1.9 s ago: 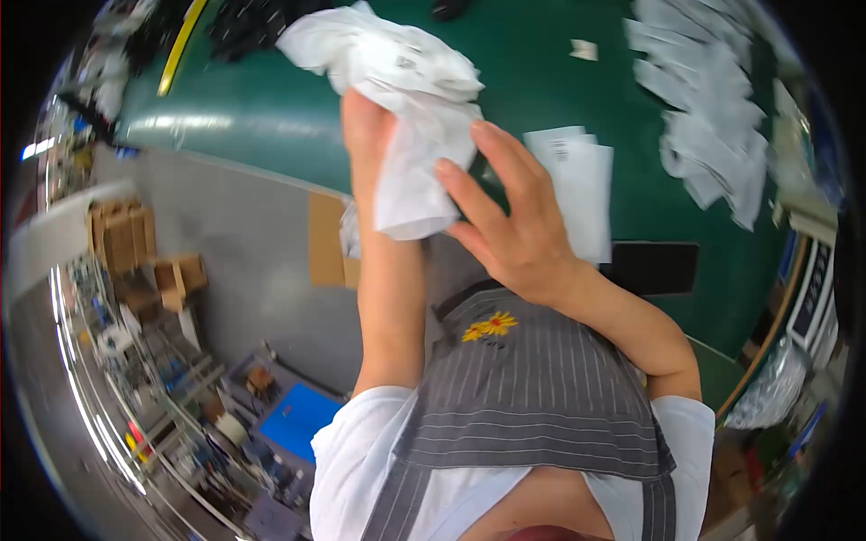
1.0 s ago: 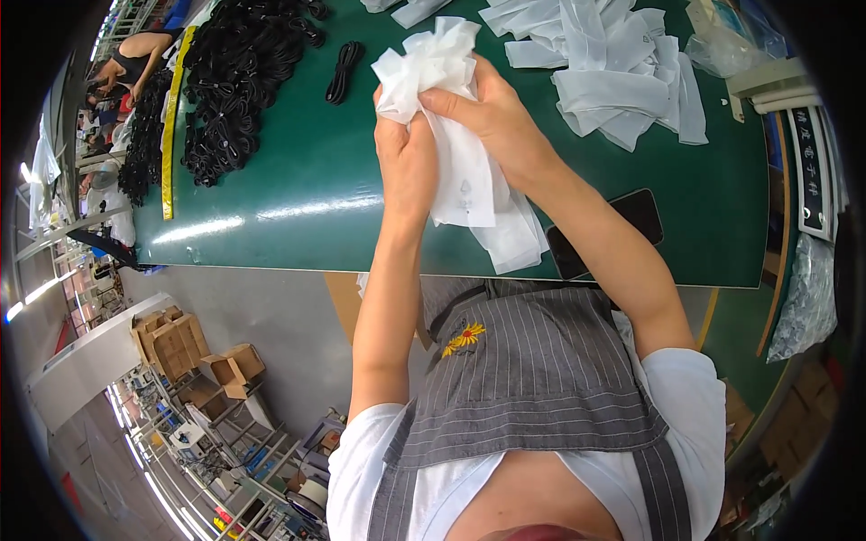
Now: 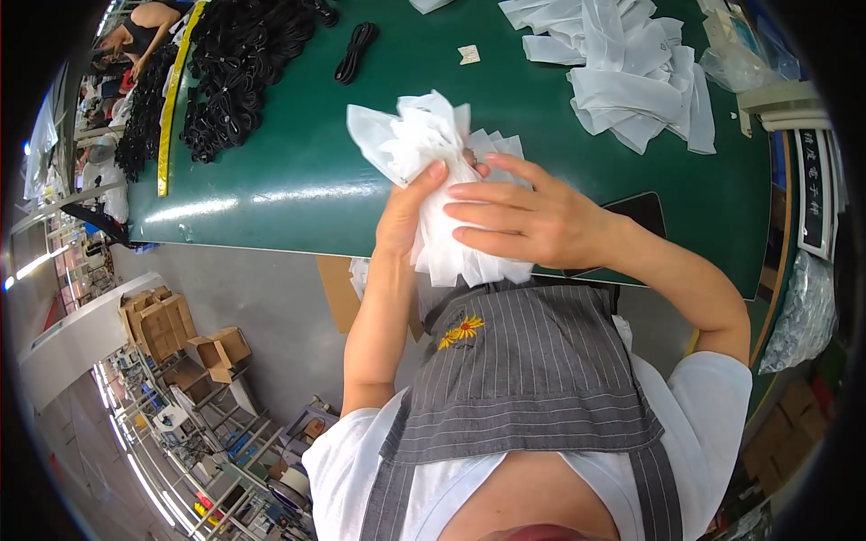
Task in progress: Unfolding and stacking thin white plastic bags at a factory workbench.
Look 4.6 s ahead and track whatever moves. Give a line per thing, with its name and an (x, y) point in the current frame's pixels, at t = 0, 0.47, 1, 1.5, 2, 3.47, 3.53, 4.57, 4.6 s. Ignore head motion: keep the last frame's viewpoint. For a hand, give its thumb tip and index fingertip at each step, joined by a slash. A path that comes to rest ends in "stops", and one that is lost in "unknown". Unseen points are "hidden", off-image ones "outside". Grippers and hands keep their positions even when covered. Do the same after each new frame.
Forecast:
bunch of crumpled white plastic bags: (440, 183) (459, 214) (393, 228) (431, 225) (425, 214) (377, 230) (353, 241) (431, 188) (432, 188)
thin white plastic bag: hidden hidden (513, 174) (500, 195) (500, 201) hidden hidden hidden hidden
thin white plastic bag: hidden hidden hidden hidden hidden (491, 174) (503, 188) stops
left hand: (434, 167)/(462, 144) (479, 197)/(480, 171) (386, 189)/(405, 169) (431, 181)/(429, 163) (432, 179)/(430, 164) (380, 201)/(388, 188) (347, 199)/(362, 185) (442, 162)/(443, 151) (445, 164)/(446, 153)
right hand: (503, 233)/(483, 232) (471, 162)/(465, 160) (532, 116)/(527, 115) (499, 155)/(503, 151) (516, 220)/(523, 226) (525, 128)/(509, 124) (524, 129)/(510, 122) (542, 230)/(537, 223) (545, 228)/(543, 219)

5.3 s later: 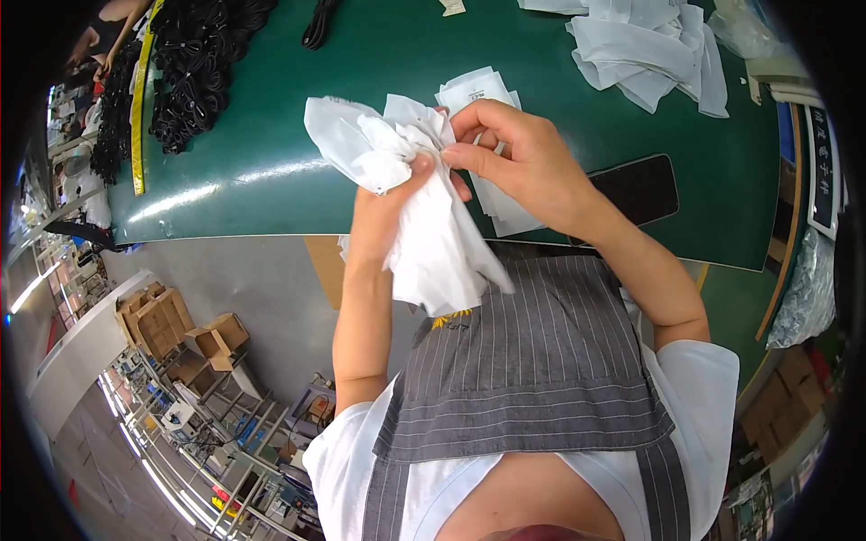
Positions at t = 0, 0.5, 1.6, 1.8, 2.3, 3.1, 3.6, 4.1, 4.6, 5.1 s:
bunch of crumpled white plastic bags: (413, 189) (380, 210) (424, 109) (424, 116) (321, 198) (413, 178) (400, 165) (396, 147) (354, 149) (373, 153)
thin white plastic bag: hidden (480, 139) (485, 90) (495, 114) (513, 156) stops
thin white plastic bag: hidden hidden hidden hidden (456, 202) (491, 156) (494, 145) (493, 160) (454, 98) (476, 86)
left hand: (430, 157)/(440, 128) (375, 166)/(380, 150) (432, 58)/(428, 57) (425, 67)/(431, 66) (311, 146)/(332, 143) (441, 135)/(430, 143) (434, 109)/(436, 107) (423, 110)/(423, 98) (359, 107)/(354, 96) (364, 107)/(362, 104)
right hand: (453, 149)/(458, 145) (516, 111)/(530, 110) (508, 99)/(511, 81) (528, 163)/(531, 146) (507, 207)/(506, 188) (469, 106)/(481, 83) (489, 75)/(487, 74) (470, 82)/(473, 80) (571, 133)/(549, 122) (543, 107)/(565, 92)

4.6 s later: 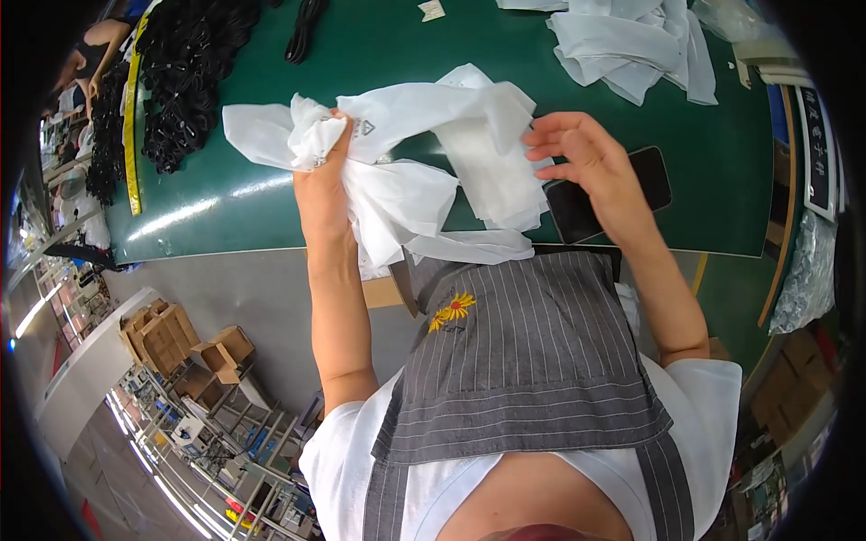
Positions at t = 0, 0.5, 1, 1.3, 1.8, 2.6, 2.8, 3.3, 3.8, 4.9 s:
bunch of crumpled white plastic bags: (345, 162) (363, 165) (372, 138) (352, 137) (366, 120) (328, 142) (337, 141) (394, 128) (401, 188) (383, 204)
thin white plastic bag: (474, 246) (474, 246) (474, 246) (474, 246) (474, 246) (474, 246) (474, 246) (474, 246) (474, 246) (456, 202)
thin white plastic bag: (440, 105) (460, 94) (488, 163) (462, 150) (464, 147) (438, 106) (448, 109) (489, 171) (486, 150) (495, 191)
left hand: (346, 121)/(341, 110) (351, 121)/(350, 118) (392, 114)/(387, 98) (378, 115)/(377, 98) (401, 98)/(396, 80) (333, 98)/(330, 91) (342, 101)/(338, 94) (428, 113)/(425, 99) (422, 190)/(420, 170) (401, 167)/(402, 152)
right hand: (557, 134)/(535, 124) (526, 111)/(548, 95) (520, 139)/(507, 88) (521, 187)/(523, 194) (496, 196)/(490, 180) (544, 153)/(555, 138) (531, 144)/(536, 141) (507, 155)/(510, 115) (499, 118)/(500, 85) (452, 185)/(458, 176)

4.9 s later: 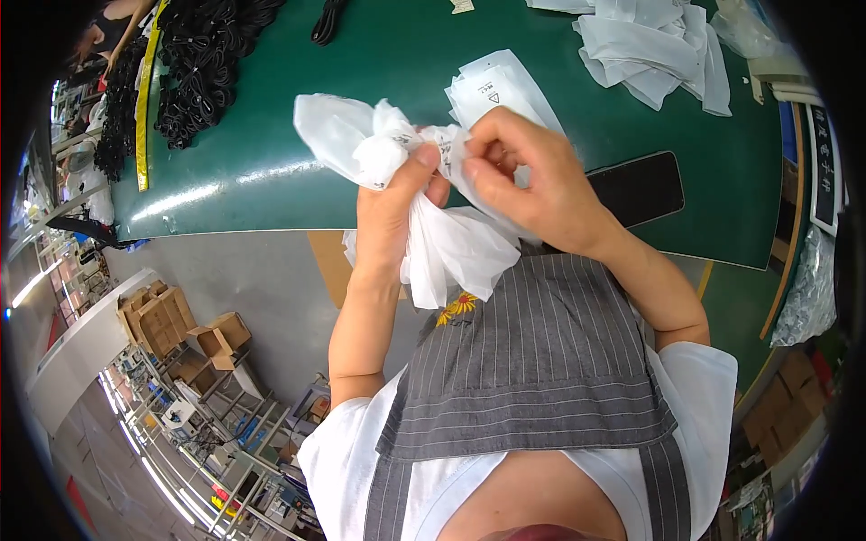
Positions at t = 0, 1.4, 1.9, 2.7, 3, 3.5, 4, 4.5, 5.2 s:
bunch of crumpled white plastic bags: (403, 183) (354, 157) (367, 166) (406, 112) (457, 92) (437, 150) (404, 153) (426, 156) (405, 158)
thin white plastic bag: (480, 183) (469, 123) (478, 130) (502, 159) (515, 153) (513, 144) hidden hidden hidden
thin white plastic bag: hidden hidden hidden hidden hidden hidden (482, 143) (518, 160) (522, 173)
left hand: (425, 146)/(426, 133) (374, 120)/(375, 114) (380, 132)/(383, 128) (428, 109)/(441, 100) (460, 92)/(476, 88) (471, 116)/(474, 101) (424, 125)/(439, 115) (444, 127)/(459, 113) (444, 142)/(429, 121)
right hand: (475, 167)/(482, 158) (561, 127)/(536, 126) (543, 156)/(542, 151) (570, 194)/(570, 197) (514, 140)/(515, 134) (512, 127)/(501, 107) (506, 122)/(508, 113) (516, 105)/(516, 104) (499, 110)/(494, 102)

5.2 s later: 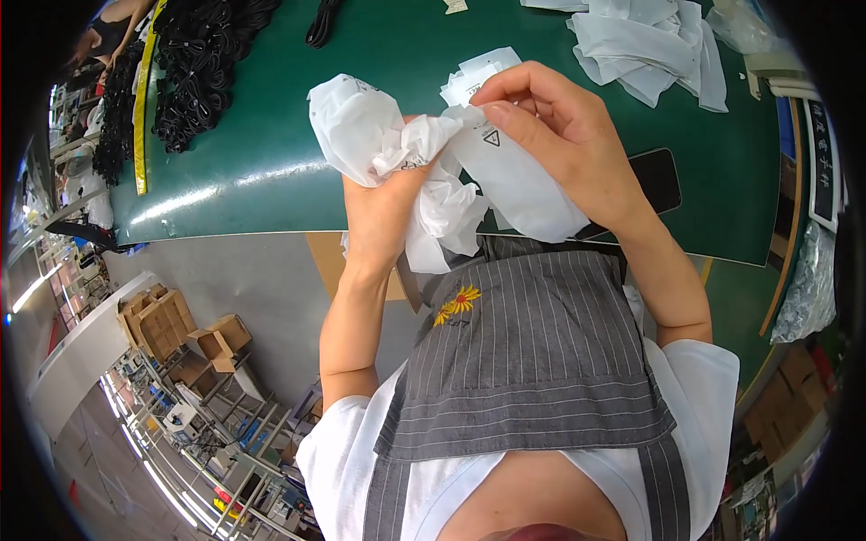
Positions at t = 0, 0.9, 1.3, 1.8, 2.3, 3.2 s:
bunch of crumpled white plastic bags: (399, 160) (379, 134) (373, 143) (369, 164) (383, 155) (389, 141)
thin white plastic bag: (517, 173) (485, 149) (493, 140) (501, 111) stops
thin white plastic bag: hidden (418, 166) (409, 146) (414, 171) (449, 133) (468, 155)
left hand: (438, 143)/(423, 122) (409, 109)/(402, 100) (386, 107)/(391, 95) (379, 113)/(405, 100) (406, 123)/(414, 114) (411, 110)/(415, 107)
right hand: (492, 110)/(488, 101) (516, 170)/(516, 166) (546, 157)/(547, 151) (466, 173)/(469, 111) (488, 156)/(504, 144) (475, 168)/(481, 148)

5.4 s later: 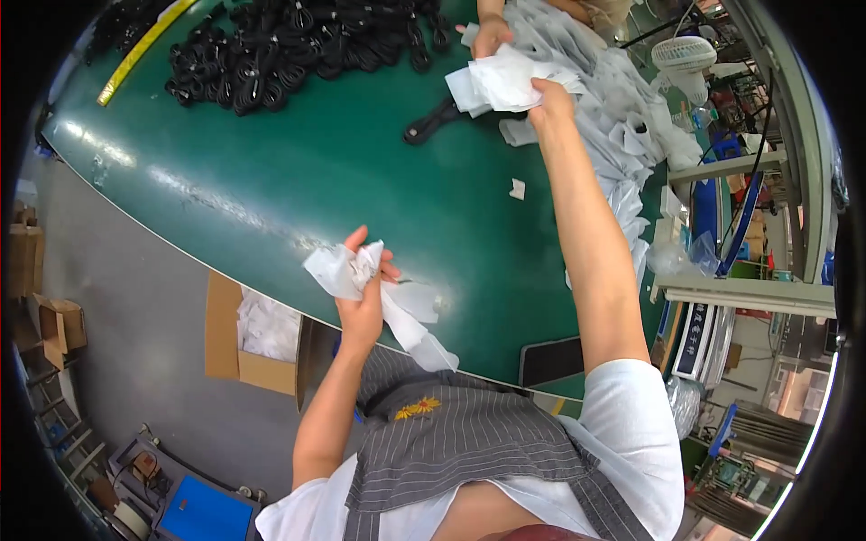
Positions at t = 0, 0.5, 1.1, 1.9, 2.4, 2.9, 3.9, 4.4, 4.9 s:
bunch of crumpled white plastic bags: (372, 281) (365, 271) (470, 282) (490, 288) (473, 272) (463, 262) (510, 316) (496, 322) (493, 309)
thin white plastic bag: hidden hidden (506, 321) (530, 317) (511, 296) (508, 292) (529, 276) (543, 266) (543, 266)
thin white plastic bag: hidden hidden hidden hidden hidden hidden (561, 303) (547, 318) (522, 299)
left hand: (375, 265)/(362, 229) (381, 247)/(370, 222) (498, 274)/(496, 263) (515, 271)/(509, 275) (496, 249)/(491, 254) (493, 242)/(481, 229) (544, 271)/(535, 266) (529, 282)/(521, 280) (520, 259)/(511, 261)
right hand: (523, 78)/(531, 71) (537, 105)/(544, 89) (516, 269)/(510, 266) (536, 282)/(528, 280) (529, 302)/(513, 304) (536, 314)/(539, 324) (582, 261)/(573, 257) (555, 274)/(546, 277) (535, 319)/(525, 318)

